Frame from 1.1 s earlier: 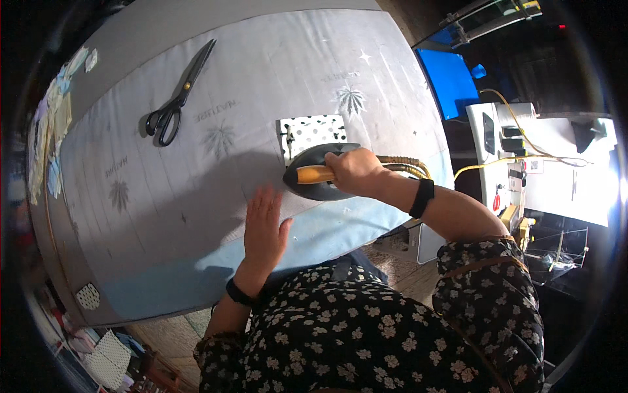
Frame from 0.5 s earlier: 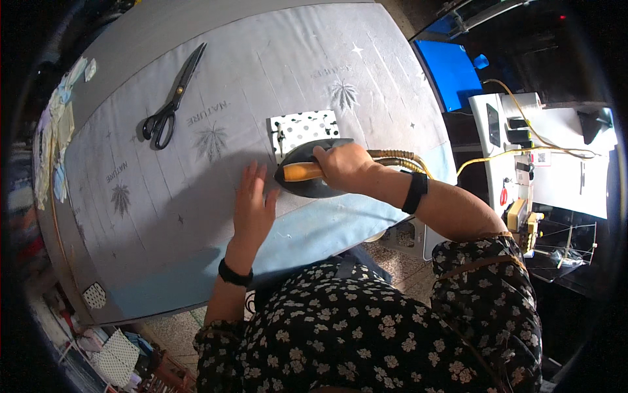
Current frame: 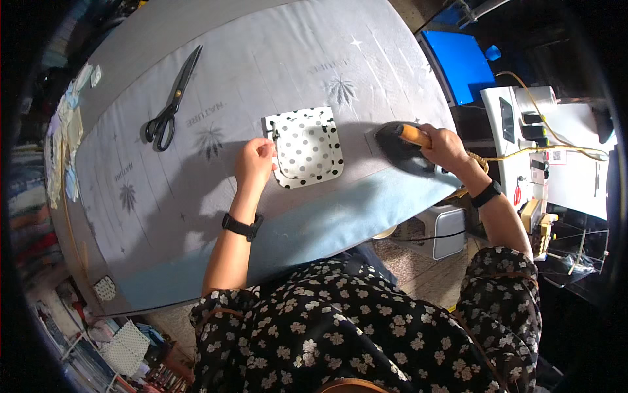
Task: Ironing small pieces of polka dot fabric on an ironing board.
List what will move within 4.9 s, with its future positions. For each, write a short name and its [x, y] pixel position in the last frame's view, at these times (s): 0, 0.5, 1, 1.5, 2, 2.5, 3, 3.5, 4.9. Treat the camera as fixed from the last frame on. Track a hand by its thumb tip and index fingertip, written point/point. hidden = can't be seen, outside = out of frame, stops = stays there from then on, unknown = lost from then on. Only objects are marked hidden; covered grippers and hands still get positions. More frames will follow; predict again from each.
pale polka dot fabric piece: [304, 151] [305, 148] [306, 146] [308, 150] [276, 150] [253, 154] [317, 148] [304, 146] hidden
polka dot pocket piece with black trim: hidden hidden hidden [323, 142] [313, 156] [308, 153] [382, 153] [351, 174] [301, 154]
left hand: [270, 145]/[271, 146] [272, 141]/[267, 144] [277, 140]/[272, 143] [279, 140]/[272, 139] [256, 147]/[248, 140] [238, 159]/[235, 157] [300, 145]/[300, 136] [274, 139]/[264, 132] [273, 136]/[264, 127]
right hand: [422, 143]/[418, 129] [427, 145]/[434, 122] [410, 136]/[408, 121] [334, 140]/[336, 138] [329, 136]/[329, 140] [331, 138]/[335, 136] [402, 153]/[407, 154] [362, 177]/[365, 175] [321, 138]/[327, 138]

